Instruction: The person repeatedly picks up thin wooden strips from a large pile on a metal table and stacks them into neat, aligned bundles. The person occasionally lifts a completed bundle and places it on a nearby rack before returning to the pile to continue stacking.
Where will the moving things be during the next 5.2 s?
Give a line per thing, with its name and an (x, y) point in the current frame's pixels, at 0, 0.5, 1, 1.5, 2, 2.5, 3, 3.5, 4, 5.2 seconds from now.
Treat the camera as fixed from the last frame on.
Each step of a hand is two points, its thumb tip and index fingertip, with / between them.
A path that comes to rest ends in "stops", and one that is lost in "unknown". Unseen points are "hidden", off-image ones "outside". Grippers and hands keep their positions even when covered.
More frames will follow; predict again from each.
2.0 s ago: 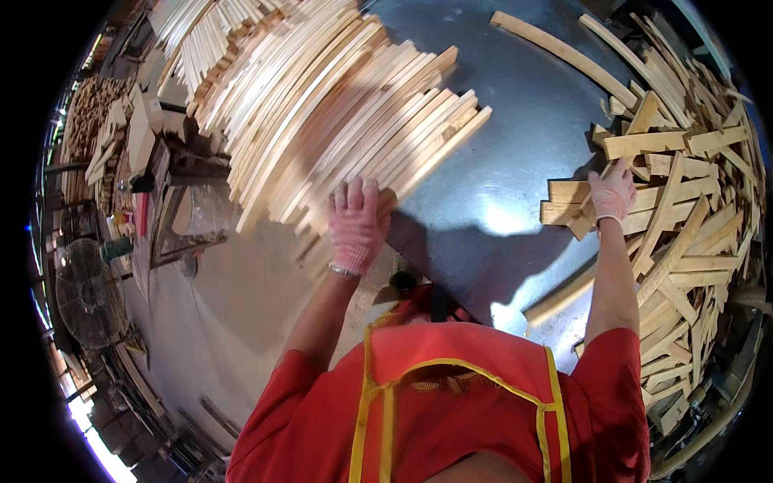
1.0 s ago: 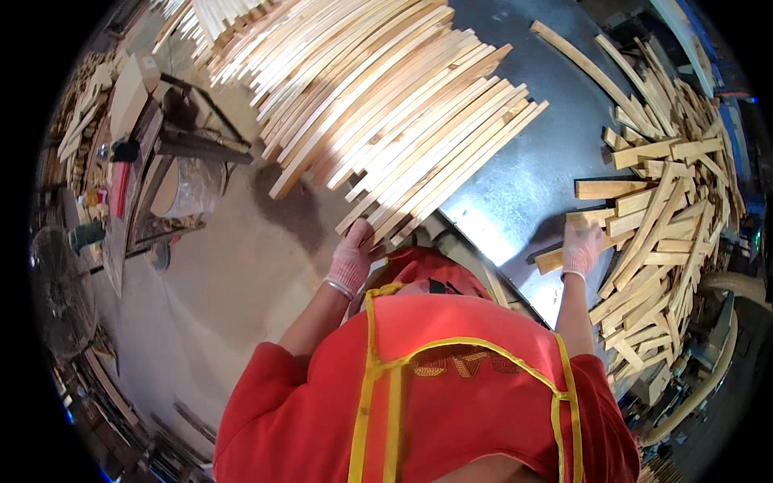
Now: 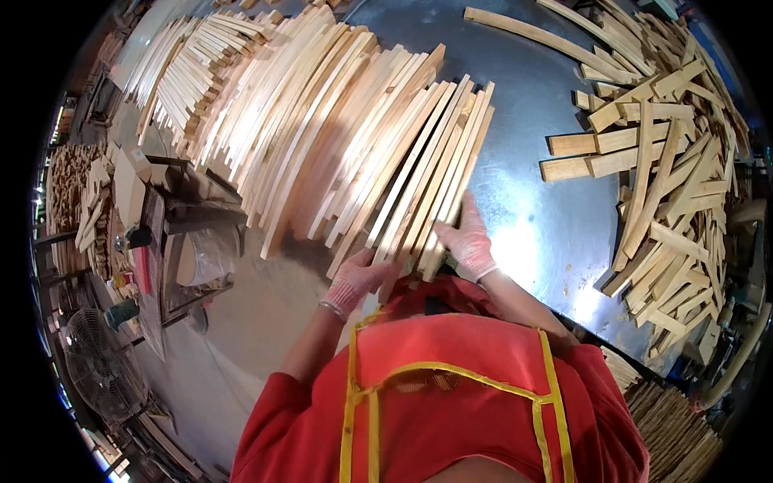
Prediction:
flat wooden strip: (459, 187) (455, 179) (452, 174) (452, 174) (450, 184) (444, 179) (419, 178) stops
short pale wooden strip: hidden hidden hidden (442, 150) (397, 84) hidden hidden hidden hidden hidden
left hand: (394, 261)/(392, 263) (400, 250)/(400, 233) (306, 209)/(299, 177) (437, 210)/(417, 183) (388, 128)/(369, 111) (305, 200)/(282, 169) (327, 250)/(322, 221) (385, 195)/(380, 174) (392, 184)/(378, 165) (310, 117)/(293, 121)
right hand: (446, 224)/(475, 192) (433, 213)/(457, 181) (494, 124)/(505, 112) (472, 87)/(474, 75) (426, 210)/(445, 186) (428, 185)/(432, 182) (411, 124)/(424, 103) (441, 90)/(433, 72) (433, 92)/(427, 76) (344, 144)/(365, 155)

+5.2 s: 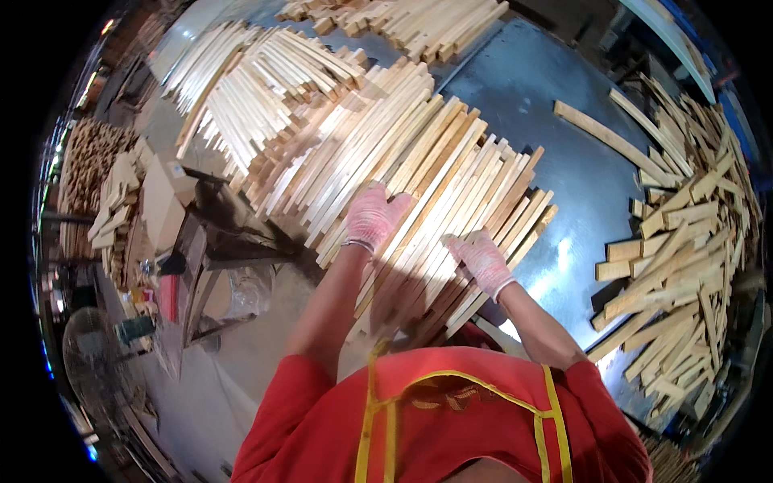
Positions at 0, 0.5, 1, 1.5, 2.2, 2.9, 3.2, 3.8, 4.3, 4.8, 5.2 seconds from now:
bundle of pale wooden strips: (423, 217) (423, 217) (423, 217) (423, 217) (383, 209) (409, 109) (408, 85) (564, 473) outside outside outside
short pale wooden strip: hidden hidden (477, 204) (496, 157) hidden hidden hidden hidden hidden hidden hidden
left hand: (407, 197)/(382, 192) (398, 197)/(384, 167) (465, 255)/(453, 227) (479, 203)/(468, 185) (346, 177)/(325, 172) (347, 111)/(339, 83) (365, 174)/(366, 149) (507, 465)/(541, 432) outside outside outside
right hand: (447, 240)/(459, 249) (478, 183)/(491, 165) (510, 170)/(517, 141) (551, 247)/(556, 239) (426, 220)/(454, 206) (447, 152)/(549, 92) (457, 238)/(515, 204) outside outside outside outside

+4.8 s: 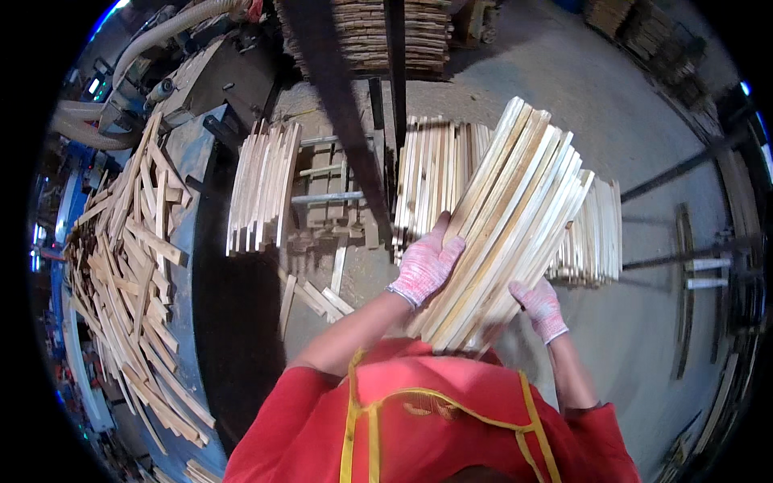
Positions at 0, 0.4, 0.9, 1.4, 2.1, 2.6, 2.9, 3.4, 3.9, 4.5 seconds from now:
bundle of pale wooden strips: (501, 229) (433, 172) (430, 180) (430, 180) hidden hidden hidden hidden hidden hidden
left hand: (460, 241)/(441, 215) (405, 181)/(392, 193) (447, 273)/(434, 252) (354, 457)/(339, 451) outside outside outside outside outside outside
right hand: (511, 282)/(515, 269) (453, 197)/(463, 182) (478, 228)/(474, 218) (374, 352)/(362, 341) outside/(254, 471) outside/(247, 479) (233, 468)/(233, 458) (226, 476)/(224, 460) (192, 474)/(191, 464) (175, 474)/(168, 465)

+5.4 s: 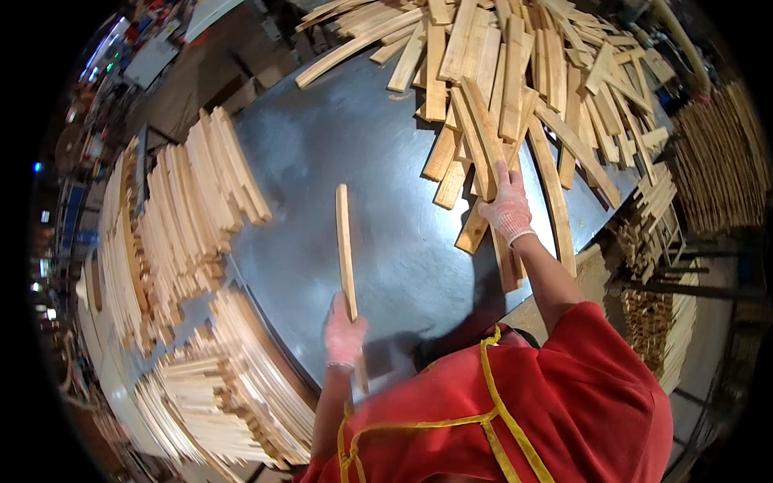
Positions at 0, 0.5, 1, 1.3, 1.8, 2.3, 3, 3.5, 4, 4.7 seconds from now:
thin wooden strip: (348, 278) (347, 316) (290, 377) (289, 368) (289, 368) (289, 368) hidden hidden hidden hidden
flat wooden strip: (487, 139) (356, 310) (299, 371) (298, 367) (298, 367) (298, 367) hidden hidden hidden hidden
thin wooden strip: hidden hidden hidden hidden hidden (391, 293) (309, 354) (307, 381) (307, 381) hidden
short flat wooden strip: hidden hidden hidden (457, 36) (457, 36) (370, 207) (316, 260) (316, 265) (312, 250) (301, 360)
flat tan wooden strip: hidden hidden hidden hidden (474, 110) (400, 267) (369, 295) (371, 289) (331, 264) (310, 353)
knotted wooden strip: hidden hidden hidden hidden (488, 132) (419, 250) (391, 284) stops
wide pale wooden strip: hidden hidden (493, 167) (493, 167) (495, 171) (428, 253) (408, 258) stops
long flat wooden strip: hidden hidden hidden hidden hidden hidden (538, 153) (547, 143) (419, 259) (304, 375)
left hand: (358, 318)/(342, 298) (375, 313)/(335, 302) (317, 383)/(286, 379) (340, 334)/(307, 315) (466, 150)/(435, 142) (404, 316)/(391, 305) (332, 375)/(310, 368) (394, 327)/(358, 319) (359, 311)/(326, 295) (358, 396)/(323, 394)
right hand: (483, 205)/(501, 165) (391, 357)/(381, 334) (462, 315)/(462, 283) (517, 198)/(521, 185) (503, 123)/(516, 126) (427, 257)/(420, 239) (455, 207)/(464, 181) (530, 144)/(540, 138) (430, 269)/(423, 236) (342, 383)/(336, 364)

